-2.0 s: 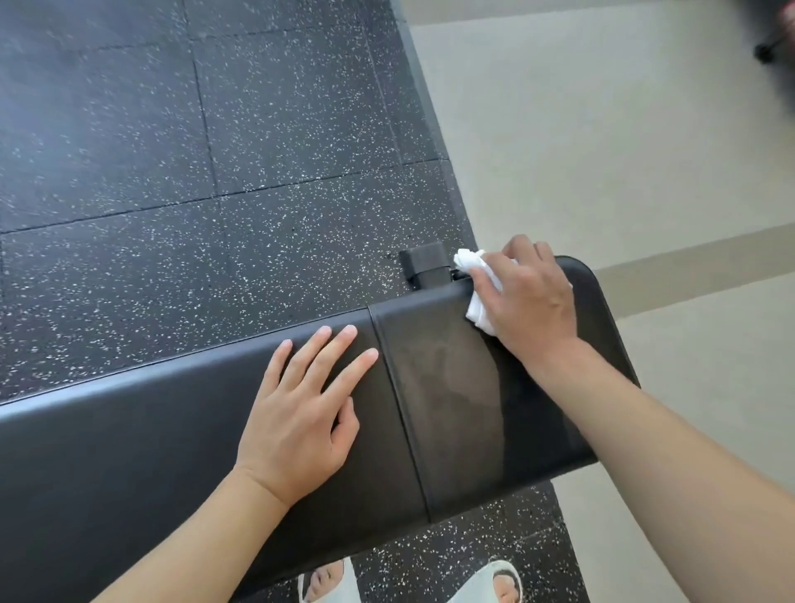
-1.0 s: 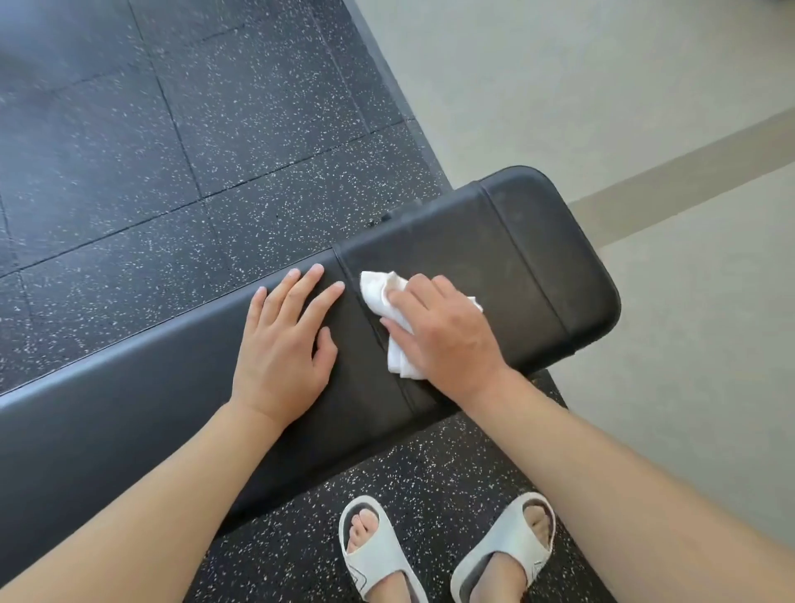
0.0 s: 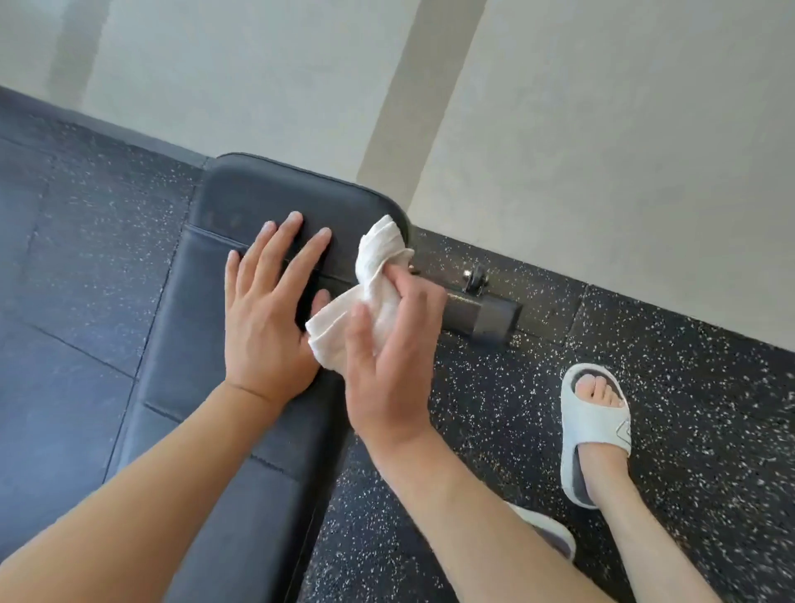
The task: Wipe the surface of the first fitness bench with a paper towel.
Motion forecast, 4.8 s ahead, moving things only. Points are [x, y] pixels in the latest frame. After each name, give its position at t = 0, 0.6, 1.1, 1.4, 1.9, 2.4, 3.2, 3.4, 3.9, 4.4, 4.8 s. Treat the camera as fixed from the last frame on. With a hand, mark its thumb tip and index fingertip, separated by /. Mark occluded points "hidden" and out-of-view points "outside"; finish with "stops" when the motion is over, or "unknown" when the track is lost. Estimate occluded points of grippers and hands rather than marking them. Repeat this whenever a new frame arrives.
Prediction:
white paper towel: [366, 298] [377, 324] [358, 381] [362, 202] [348, 214] [317, 186] [318, 191] [286, 183] [274, 173] [220, 167] [287, 186]
left hand: [318, 287]/[317, 232] [316, 292]/[321, 234] [319, 294]/[320, 232] [320, 297]/[321, 238] [325, 294]/[322, 234] [326, 295]/[322, 237] [329, 298]/[325, 237] [329, 299]/[322, 234] [327, 297]/[323, 232] [329, 299]/[323, 233] [284, 293]/[285, 253]
right hand: [366, 301]/[393, 266] [388, 308]/[406, 293] [367, 365]/[389, 337] [369, 185]/[381, 167] [353, 214]/[344, 169] [305, 177]/[304, 159] [306, 176]/[312, 164] [274, 167]/[285, 158] [263, 172]/[265, 150] [203, 159]/[218, 135] [288, 197]/[276, 153]

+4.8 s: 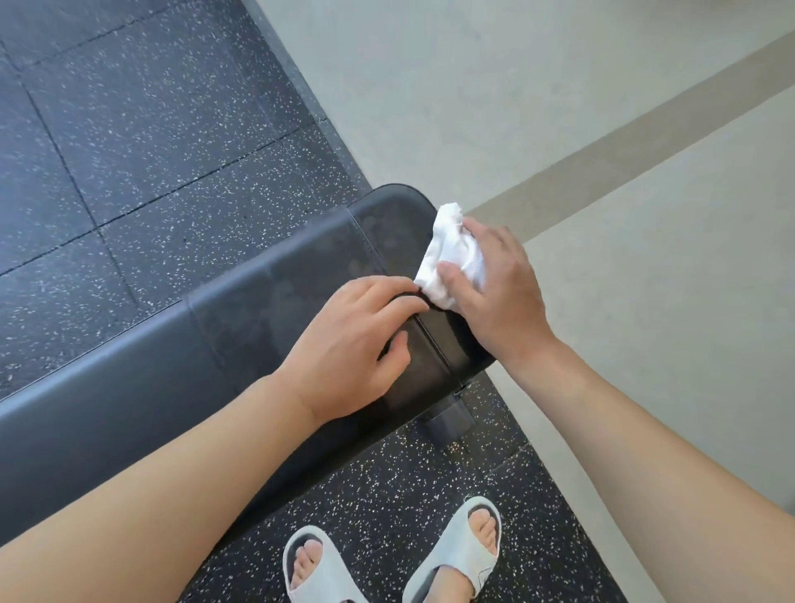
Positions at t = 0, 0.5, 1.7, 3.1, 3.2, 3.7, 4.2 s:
white paper towel: [450, 255] [362, 200] [364, 255] [372, 209] [313, 205] [334, 193] [399, 186]
left hand: [399, 332]/[419, 303] [275, 300]/[273, 250] [275, 300]/[272, 249] [276, 301]/[273, 252] [277, 303]/[272, 253] stops
right hand: [447, 265]/[460, 228] [362, 177]/[375, 189] [371, 256]/[367, 235] [374, 204]/[382, 192] [313, 206]/[324, 202] [330, 179]/[347, 191] [393, 170]/[405, 182]

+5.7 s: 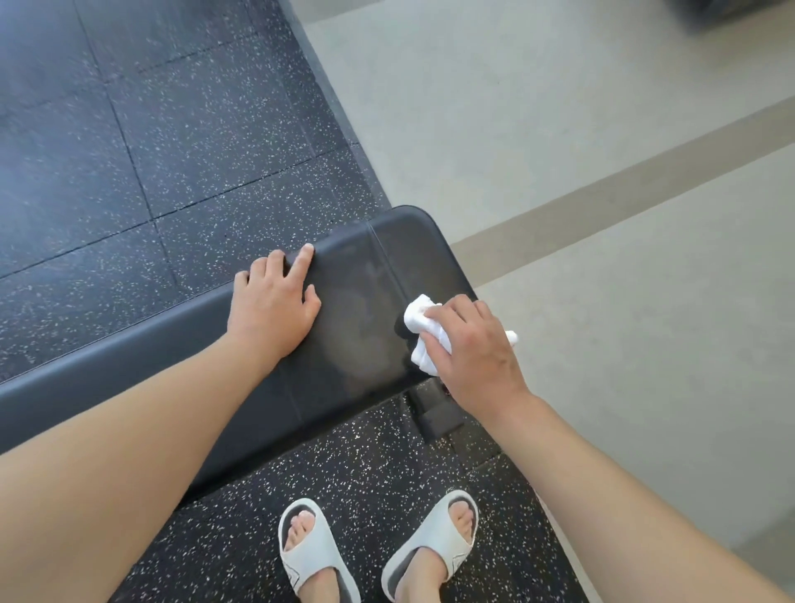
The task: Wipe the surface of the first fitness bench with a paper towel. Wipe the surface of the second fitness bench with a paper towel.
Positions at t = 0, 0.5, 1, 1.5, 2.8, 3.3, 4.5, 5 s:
white paper towel: [427, 332] [412, 311] hidden hidden hidden hidden hidden hidden
left hand: [308, 291]/[299, 252] [234, 304]/[239, 247] unknown
right hand: [432, 331]/[432, 319] [414, 304]/[422, 272] unknown

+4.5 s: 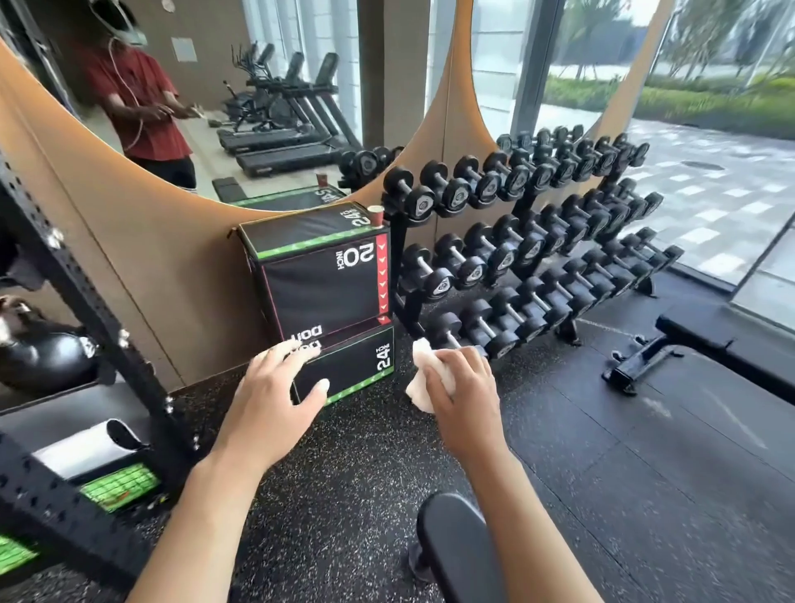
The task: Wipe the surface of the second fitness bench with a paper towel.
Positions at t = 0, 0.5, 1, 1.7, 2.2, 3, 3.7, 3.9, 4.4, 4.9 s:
white paper towel: [427, 375] [391, 319] [405, 255] [491, 244] [516, 222] [662, 233] [744, 235] [757, 219] outside outside
left hand: [321, 379]/[316, 349] [297, 317]/[296, 293] [329, 250]/[326, 232] [435, 226]/[439, 214] [470, 205]/[476, 195] [604, 209]/[612, 199] [682, 211]/[689, 204] [698, 201]/[706, 194] [739, 202]/[743, 197] [741, 192]/[741, 188]
right hand: [431, 365]/[432, 359] [392, 311]/[396, 308] [407, 247]/[410, 247] [494, 237]/[498, 240] [517, 215]/[522, 219] [665, 226]/[670, 230] [749, 229]/[755, 233] [763, 213]/[767, 217] outside outside

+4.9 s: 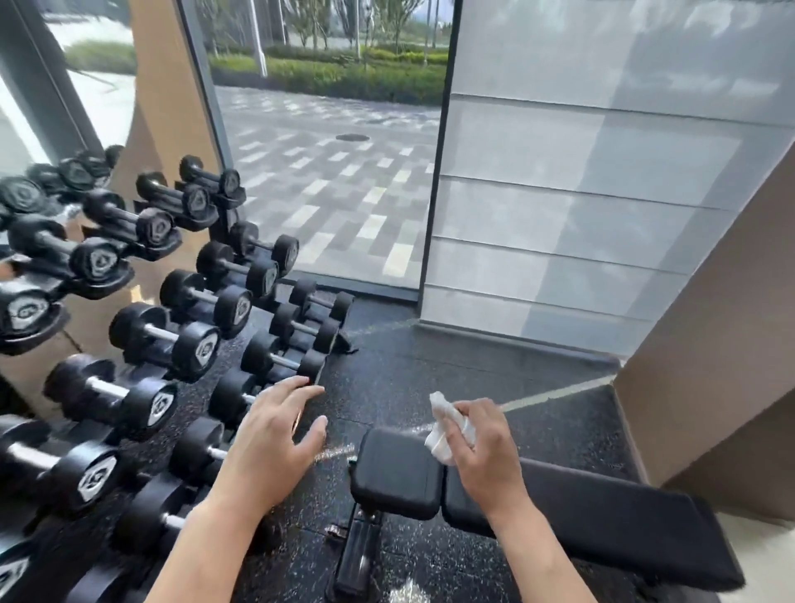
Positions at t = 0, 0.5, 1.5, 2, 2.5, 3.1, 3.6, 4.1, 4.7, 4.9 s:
white paper towel: [447, 426] [409, 366] [381, 414] [376, 476] [375, 447] [395, 431] [426, 428] [417, 476] [410, 476] [422, 441]
left hand: [320, 421]/[318, 391] [336, 339]/[340, 323] [358, 443]/[360, 436] [357, 451]/[362, 441] [364, 447]/[367, 439] [378, 451]/[378, 440] stops
right hand: [444, 415]/[449, 415] [410, 359]/[411, 357] [380, 411]/[383, 405] [374, 481]/[372, 475] [372, 451]/[373, 446] [394, 432]/[396, 429] [427, 428]/[429, 426] [418, 478]/[417, 471] [411, 482]/[409, 473] [422, 442]/[424, 438]

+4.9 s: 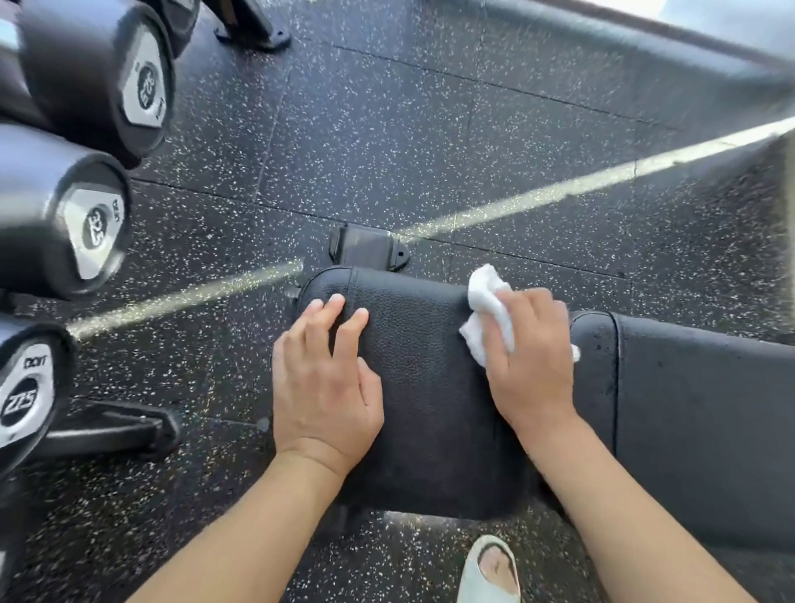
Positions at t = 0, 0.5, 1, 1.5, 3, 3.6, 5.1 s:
white paper towel: [489, 316] [304, 286] [261, 446] [483, 355] [485, 280] [446, 294] [493, 507]
left hand: [356, 361]/[353, 316] [265, 453]/[253, 423] [170, 433]/[180, 405] [328, 367]/[336, 324] [369, 345]/[351, 296] [371, 345]/[359, 295] [364, 335]/[351, 289]
right hand: [493, 321]/[493, 305] [250, 286]/[277, 286] [243, 478]/[267, 463] [479, 356]/[492, 347] [474, 269]/[487, 273] [444, 283]/[456, 284] [496, 512]/[505, 515]

